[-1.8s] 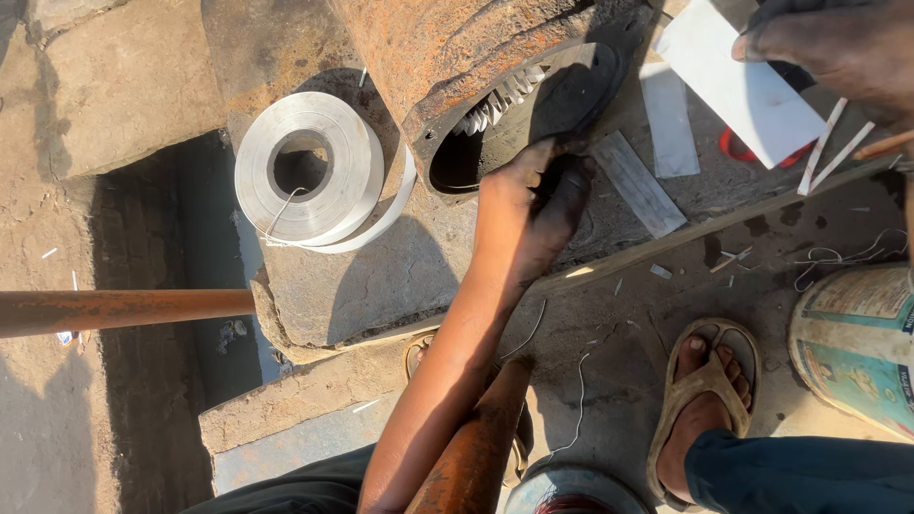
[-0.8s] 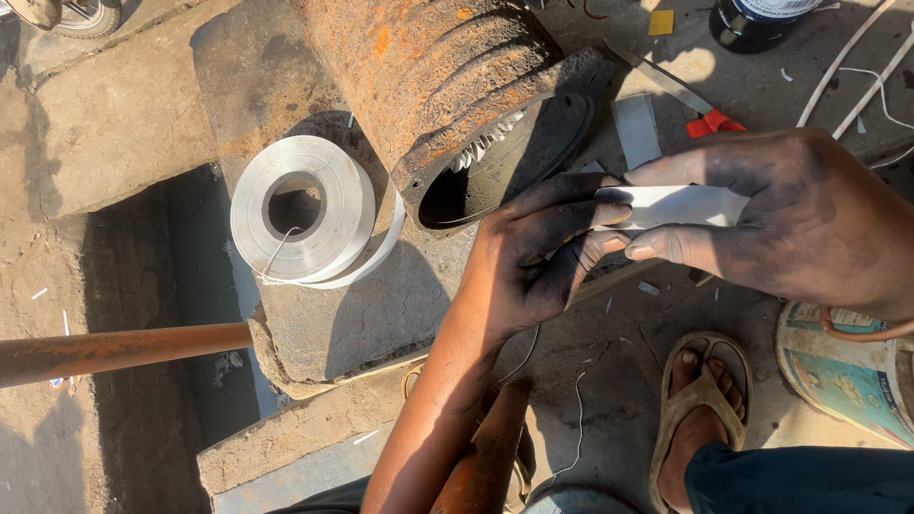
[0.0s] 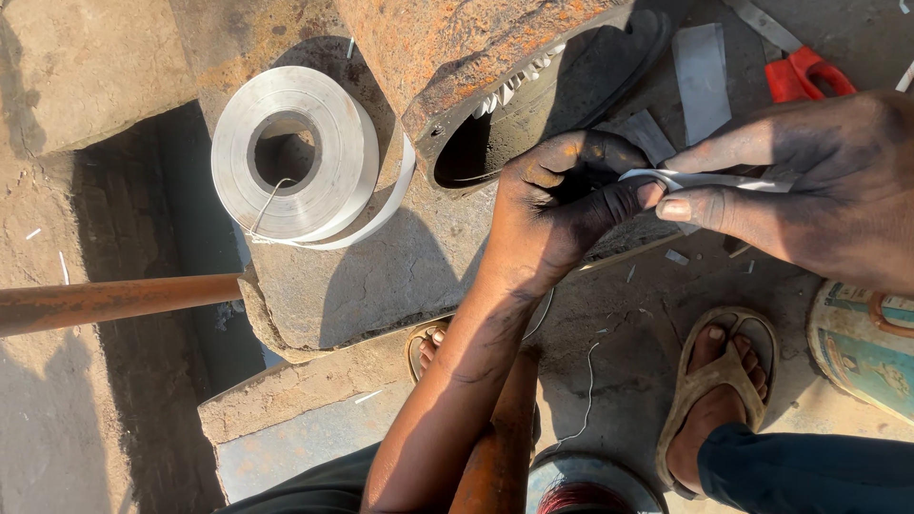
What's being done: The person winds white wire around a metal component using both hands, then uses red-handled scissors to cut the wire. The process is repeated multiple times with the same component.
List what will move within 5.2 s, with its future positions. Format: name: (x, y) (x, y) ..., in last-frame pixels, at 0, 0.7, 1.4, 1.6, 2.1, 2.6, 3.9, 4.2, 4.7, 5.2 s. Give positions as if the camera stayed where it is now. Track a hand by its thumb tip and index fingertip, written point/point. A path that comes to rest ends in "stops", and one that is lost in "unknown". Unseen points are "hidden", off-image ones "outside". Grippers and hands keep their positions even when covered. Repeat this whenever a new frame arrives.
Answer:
white insulation paper strip: (700, 180) (598, 127) (564, 56) (561, 50) hidden hidden hidden (562, 91) (572, 108) (565, 82)
left hand: (653, 197)/(636, 183) (567, 149)/(567, 131) (577, 185)/(580, 165) (575, 184)/(580, 162) (570, 157)/(558, 111) (558, 137)/(538, 82) (546, 131)/(543, 99) (539, 111)/(544, 97) (561, 92)/(554, 85) (557, 90)/(563, 90)
right hand: (677, 211)/(675, 178) (644, 157)/(648, 141) (586, 96)/(598, 93) (594, 94)/(605, 90) (587, 95)/(605, 85) (565, 77)/(594, 61) (546, 85)/(567, 84) (538, 94)/(567, 93) (581, 180)/(586, 95) (587, 139)/(583, 103)

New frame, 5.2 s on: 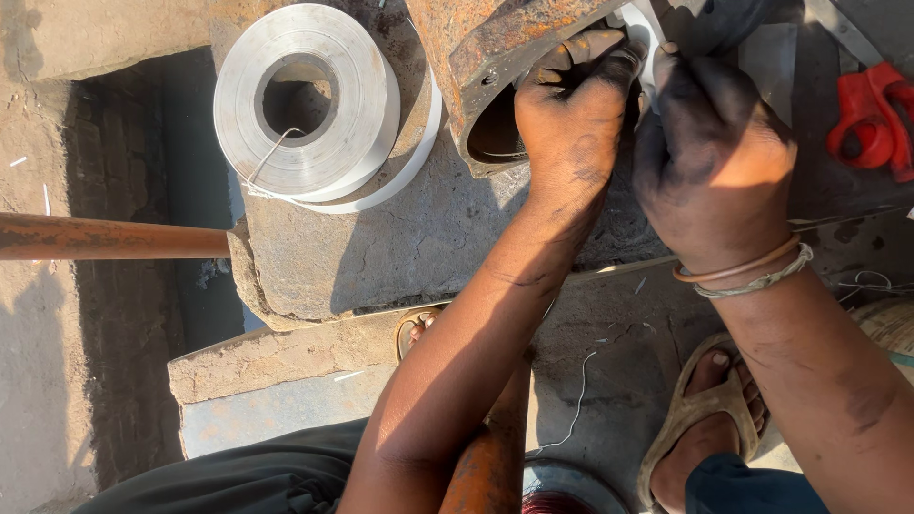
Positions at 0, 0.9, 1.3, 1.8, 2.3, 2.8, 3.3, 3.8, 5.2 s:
rusty motor housing: (550, 21) (550, 21) (550, 21) (550, 21) (550, 21) (595, 50) outside outside outside
left hand: (627, 51)/(632, 53) (584, 202)/(582, 186) (356, 319)/(345, 295) (449, 254)/(458, 213) (457, 224)/(439, 194) (513, 174)/(437, 105) (481, 129)/(454, 70) (494, 127)/(449, 56) (547, 115)/outside

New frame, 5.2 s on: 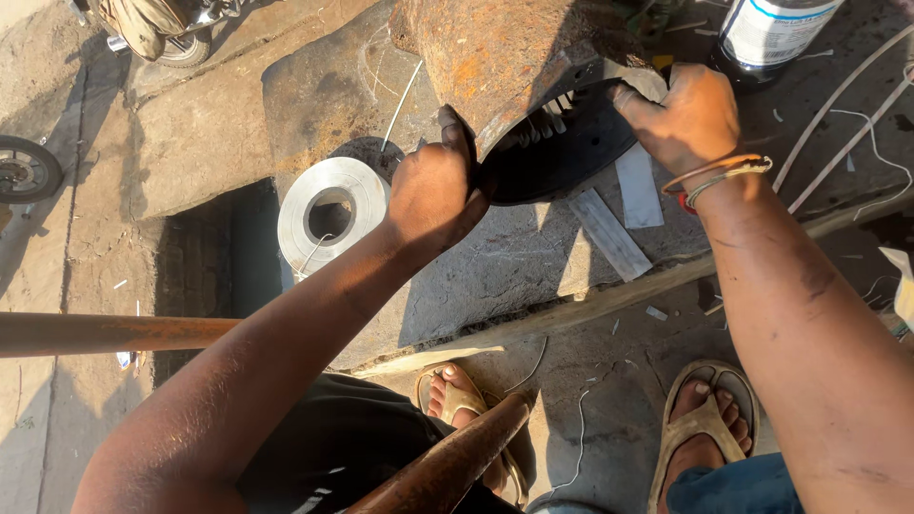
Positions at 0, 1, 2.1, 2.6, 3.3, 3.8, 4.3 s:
rusty motor housing: (507, 64) (510, 127) stops
white insulation paper strip: (638, 183) (638, 183) (650, 174) (690, 229) (619, 283) (573, 267) (562, 238)
left hand: (488, 180)/(437, 108) (437, 279)/(396, 261) (501, 309)/(480, 281) (540, 278)/(545, 215) (583, 312)/(573, 288) (568, 296)/(579, 259) (546, 281)/(546, 252)
right hand: (613, 96)/(647, 98) (658, 177)/(674, 162) (665, 182)/(695, 181) (703, 233)/(715, 202) (671, 283)/(673, 270) (605, 308)/(600, 277) (591, 315)/(586, 271)

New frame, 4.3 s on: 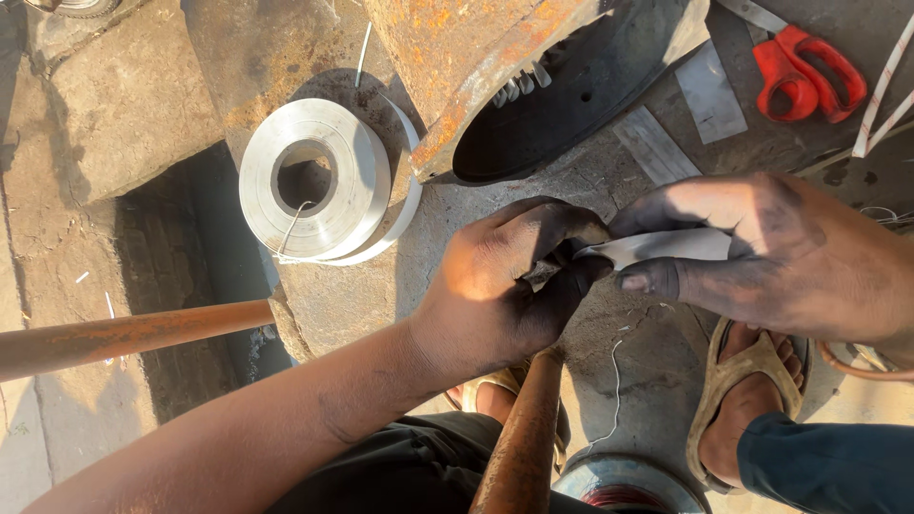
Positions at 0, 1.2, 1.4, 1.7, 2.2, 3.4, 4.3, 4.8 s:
white insulation paper strip: (650, 248) (663, 278) (638, 267) (582, 157) hidden hidden hidden (567, 107)
left hand: (597, 274)/(596, 239) (567, 274)/(575, 254) (563, 267)/(564, 256) (541, 217)/(546, 178) (527, 232)/(528, 210) (521, 261)/(525, 245) (520, 266)/(527, 250) (520, 257)/(526, 243)
right hand: (646, 296)/(631, 237) (642, 309)/(617, 258) (640, 293)/(626, 272) (600, 165)/(609, 161) (565, 90)/(578, 90) (551, 111)/(562, 97) (551, 108)/(549, 86) (541, 130)/(583, 66)

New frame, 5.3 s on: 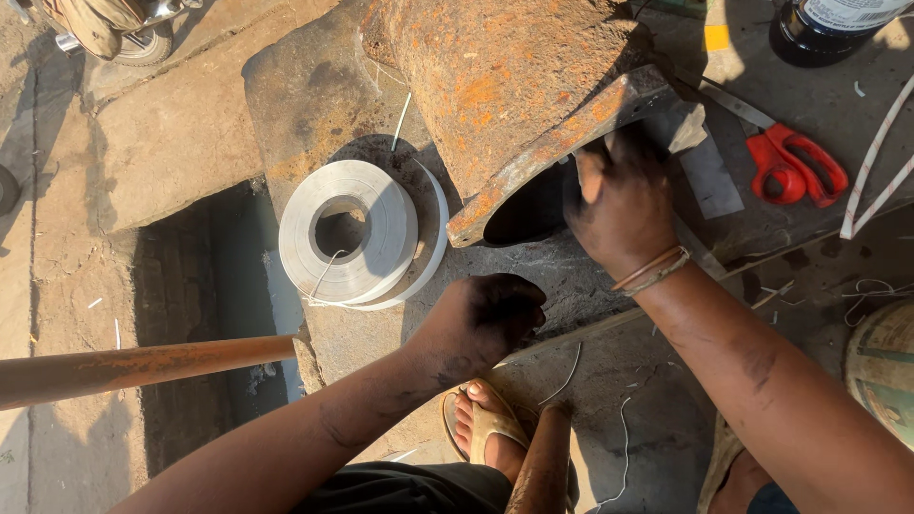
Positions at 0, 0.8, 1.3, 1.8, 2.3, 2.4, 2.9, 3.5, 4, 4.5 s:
left hand: (541, 319)/(546, 305) (526, 304)/(536, 290) (566, 317)/(573, 307) (567, 322)/(575, 313) (568, 327)/(572, 320) (572, 330)/(576, 322) (575, 336)/(579, 326) (559, 338)/(559, 329) (558, 341)/(559, 329) (561, 346)/(564, 333)
right hand: (572, 179)/(583, 166) (597, 168)/(601, 171) (607, 166)/(614, 179) (606, 159)/(615, 179) (712, 170)/(740, 180) (712, 176)/(747, 175) (699, 176)/(725, 170) (688, 196)/(705, 187) (598, 171)/(602, 166) (594, 171)/(594, 154)

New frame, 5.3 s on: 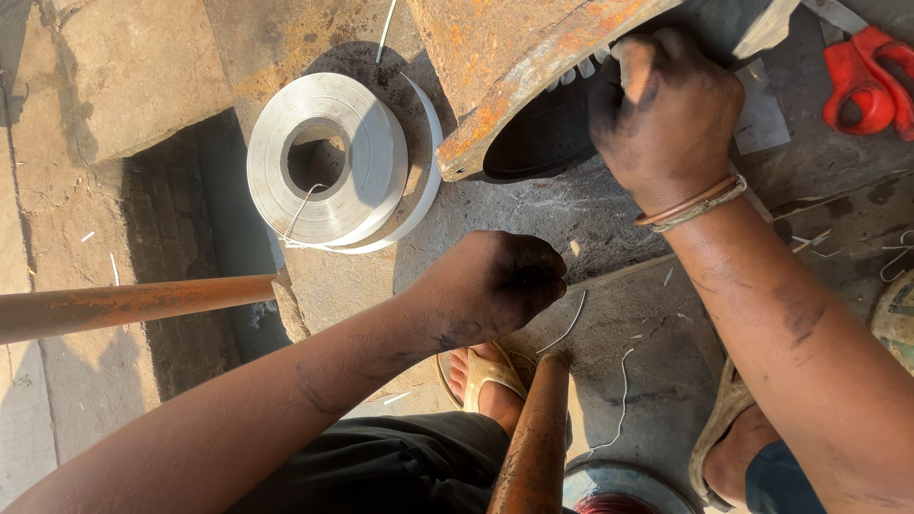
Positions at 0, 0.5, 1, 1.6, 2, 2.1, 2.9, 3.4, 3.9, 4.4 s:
left hand: (558, 292)/(561, 279) (556, 294)/(560, 280) (559, 298)/(563, 281) (553, 299)/(560, 277) (547, 299)/(552, 278) (546, 299)/(551, 279) (545, 300)/(551, 281) (544, 300)/(549, 283) (536, 299)/(542, 284) (524, 298)/(531, 284)
right hand: (622, 75)/(622, 69) (625, 66)/(617, 92) (616, 48)/(601, 67) (623, 55)/(608, 83) (621, 64)/(616, 85) (630, 76)/(625, 72) (615, 79)/(611, 48) (646, 88)/(640, 73) (758, 83)/(748, 73) (631, 70)/(636, 62)

